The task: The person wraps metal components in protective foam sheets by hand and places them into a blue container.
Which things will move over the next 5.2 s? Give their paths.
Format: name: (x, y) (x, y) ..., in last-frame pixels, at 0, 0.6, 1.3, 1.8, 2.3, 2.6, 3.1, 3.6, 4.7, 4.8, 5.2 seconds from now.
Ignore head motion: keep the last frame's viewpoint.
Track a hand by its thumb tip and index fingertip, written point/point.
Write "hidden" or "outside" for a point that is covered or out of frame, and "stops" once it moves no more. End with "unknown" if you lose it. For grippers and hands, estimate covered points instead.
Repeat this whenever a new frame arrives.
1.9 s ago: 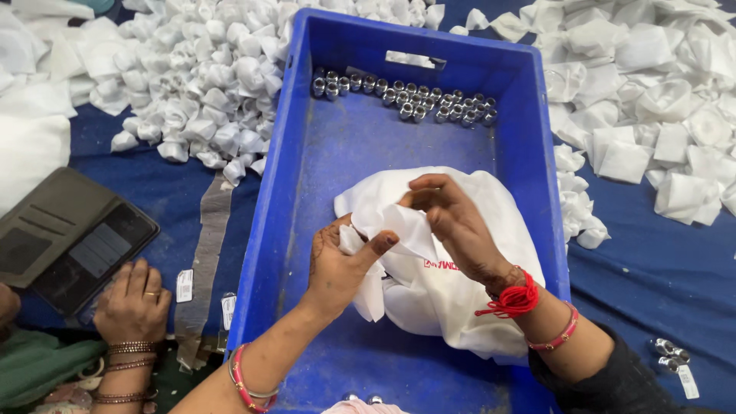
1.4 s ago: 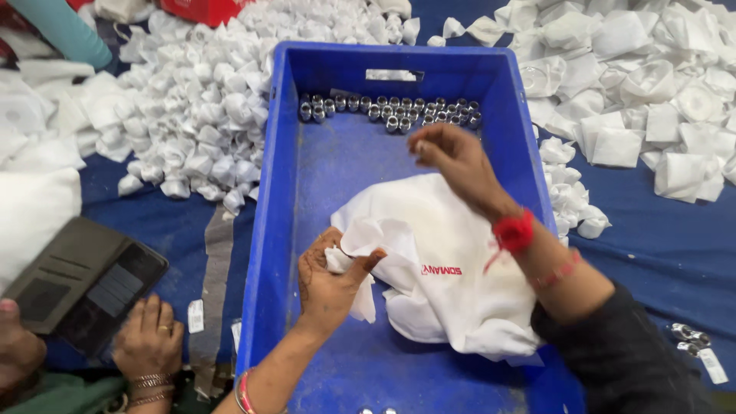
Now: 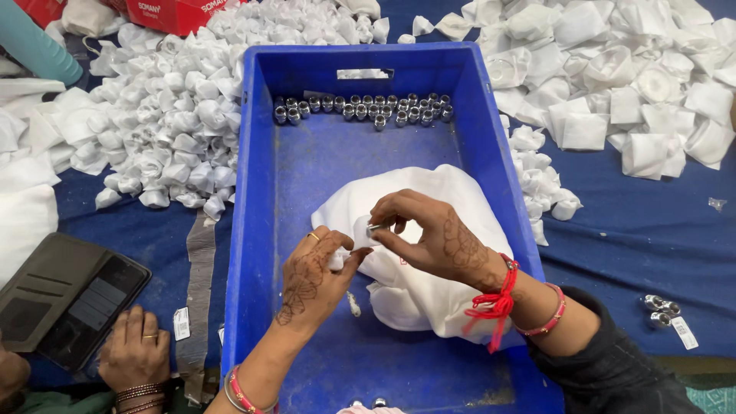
bunch of white foam sheets: (338, 261) (342, 263) (347, 294) (351, 319) (337, 312) (352, 321) (350, 321) (344, 331) (335, 310) (331, 306) (343, 311)
white foam wrapping sheet: (361, 233) (362, 244) (382, 262) (392, 257) (342, 248) (368, 245) (348, 248) (358, 253) (358, 246) (368, 265) hidden
left hand: (368, 252)/(350, 247) (365, 258)/(354, 247) (386, 288)/(397, 279) (382, 260)/(378, 233) (343, 240)/(341, 221) (366, 258)/(361, 233) (353, 256)/(349, 230) (360, 264)/(357, 242) (352, 250)/(327, 210) (343, 241)/(327, 216) (355, 250)/(350, 244)
right hand: (376, 237)/(373, 220) (383, 242)/(365, 228) (377, 271)/(366, 243) (381, 249)/(401, 242) (378, 280)/(354, 240) (386, 249)/(379, 235) (373, 277)/(357, 249) (383, 262)/(383, 250) (392, 236)/(368, 224) (376, 251)/(358, 256) (311, 61)/outside

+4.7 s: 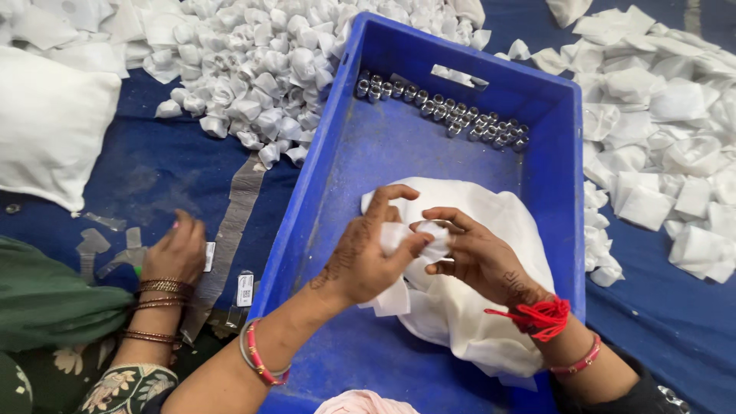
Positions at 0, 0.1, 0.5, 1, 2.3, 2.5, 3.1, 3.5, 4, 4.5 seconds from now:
bunch of white foam sheets: (389, 293) (388, 288) (396, 298) (382, 259) (388, 277) (381, 277) (377, 283) (377, 289) (357, 246) (391, 270)
white foam wrapping sheet: (423, 239) (423, 261) hidden hidden hidden hidden hidden hidden hidden hidden
white foam wrapping sheet: hidden hidden hidden hidden (423, 224) (423, 222) (443, 226) (433, 265) (320, 168) (393, 223)
left hand: (424, 242)/(411, 195) (420, 231)/(410, 201) (428, 243)/(422, 235) (382, 204)/(379, 202) (423, 243)/(420, 209) (411, 239)/(413, 218) (416, 247)/(416, 233) (416, 262)/(410, 253) (342, 184)/(348, 192) (391, 223)/(401, 217)
right hand: (455, 241)/(433, 222) (437, 250)/(414, 249) (472, 44)/outside (400, 260)/(399, 242) (449, 213)/(447, 203) (459, 207)/(453, 197) (451, 227)/(450, 189) (480, 180)/(471, 183) (394, 298)/(401, 258) (406, 255)/(413, 233)

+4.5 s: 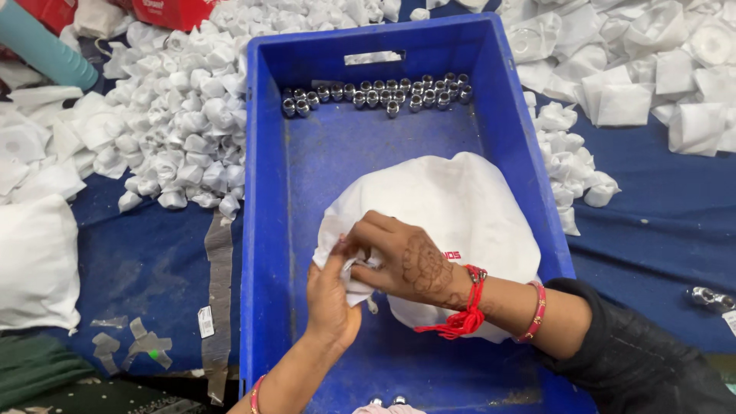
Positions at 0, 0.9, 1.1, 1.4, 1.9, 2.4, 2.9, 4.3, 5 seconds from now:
bunch of white foam sheets: (354, 282) (335, 261) (331, 264) (337, 266) (347, 277) (320, 264) (324, 256) (345, 264) (374, 290)
white foam wrapping sheet: (336, 239) (360, 233) (367, 222) (367, 226) (325, 228) (299, 220) (299, 214) (327, 216) (361, 241)
chrome metal fitting: (392, 109) (392, 109) (392, 109) (392, 109) (392, 109) (392, 109) (398, 106) (371, 224) hidden
left hand: (336, 239)/(348, 227) (349, 229)/(349, 230) (349, 237)/(342, 248) (339, 238)/(343, 239) (343, 235)/(338, 226) (305, 226)/(306, 218) (295, 219)/(309, 213) (318, 218)/(342, 216) (384, 253)/(385, 240)
right hand: (355, 266)/(353, 243) (362, 220)/(366, 205) (376, 230)/(371, 188) (382, 197)/(392, 197) (372, 223)/(373, 216) (403, 106)/(400, 97) (396, 115)/(400, 107) (380, 220)/(377, 209) (373, 241)/(362, 205)

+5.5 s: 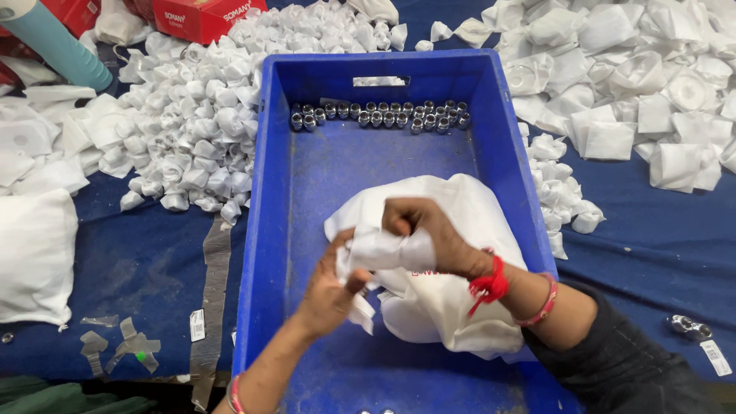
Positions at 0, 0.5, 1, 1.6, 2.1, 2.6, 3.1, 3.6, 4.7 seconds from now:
bunch of white foam sheets: (359, 305) (340, 292) (359, 301) (365, 307) (365, 317) (355, 289) (351, 288) (343, 286) (344, 284)
white foam wrapping sheet: (389, 250) (334, 249) (352, 247) (347, 255) (349, 263) (358, 235) (209, 42) hidden hidden
white foam wrapping sheet: hidden hidden hidden hidden hidden hidden hidden (345, 247) (371, 238)
left hand: (360, 271)/(361, 232) (329, 244)/(335, 232) (345, 256)/(358, 243) (342, 259)/(346, 237) (348, 266)/(358, 255) (366, 256)/(339, 218) (373, 266)/(362, 262) (357, 260)/(345, 229) (342, 244)/(344, 251)
right hand: (385, 250)/(409, 232) (371, 266)/(340, 249) (371, 247)/(366, 235) (363, 255)/(355, 241) (359, 266)/(362, 247) (383, 231)/(369, 227) (329, 145)/(310, 84) (362, 257)/(359, 230) (382, 243)/(385, 227)

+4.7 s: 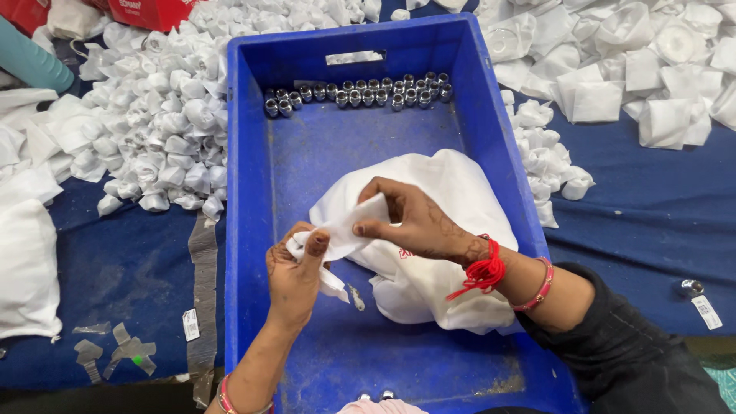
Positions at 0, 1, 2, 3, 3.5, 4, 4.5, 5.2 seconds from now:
bunch of white foam sheets: (327, 276) (304, 260) (308, 259) (356, 305) (349, 306) (339, 302) (340, 296) (346, 302)
white foam wrapping sheet: (351, 227) (280, 214) (285, 210) (349, 255) (367, 251) (322, 246) stops
chrome metal fitting: (397, 102) (403, 94) (359, 232) hidden hidden hidden hidden hidden
left hand: (321, 236)/(325, 242) (271, 219)/(286, 217) (275, 214)/(291, 211) (383, 267)/(360, 228) (358, 257)/(352, 228) (320, 256)/(330, 223) (315, 243)/(332, 223) (319, 244)/(343, 230)
right hand: (362, 231)/(364, 215) (403, 104)/(404, 94) (363, 224)/(344, 216) (356, 249)/(360, 230) (363, 250)/(375, 232) (350, 275)/(330, 245) (348, 261)/(334, 238) (354, 253)/(348, 242)

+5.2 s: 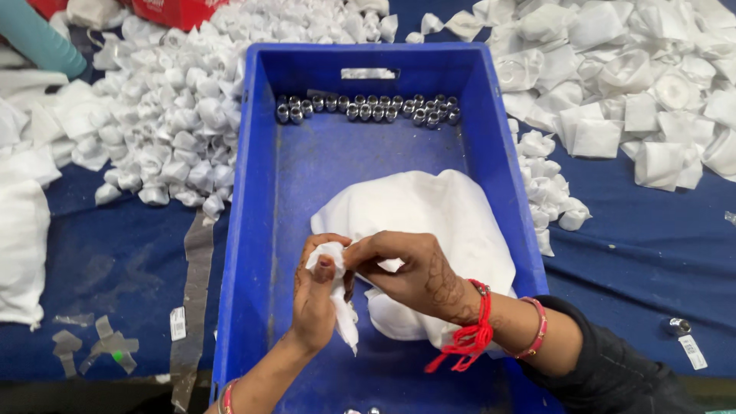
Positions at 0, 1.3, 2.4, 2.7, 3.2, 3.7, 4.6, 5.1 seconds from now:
bunch of white foam sheets: (345, 316) (328, 255) (327, 306) (323, 302) (332, 306) (338, 311) (348, 321) (332, 306)
white foam wrapping sheet: hidden hidden (347, 236) (363, 230) (362, 245) (366, 239) (356, 264) (317, 245)
left hand: (323, 256)/(346, 243) (349, 244)/(348, 239) (339, 250)/(338, 225) (347, 250)/(347, 254) (375, 270)/(351, 266) (368, 264)/(349, 265) (362, 265)/(357, 261) (324, 238)/(325, 229)
right hand: (358, 268)/(352, 256) (332, 181)/(303, 151) (365, 237)/(376, 228) (376, 229)/(387, 213) (368, 261)/(358, 194) (379, 251)/(370, 184) (402, 119)/(399, 103) (389, 108)/(395, 110)

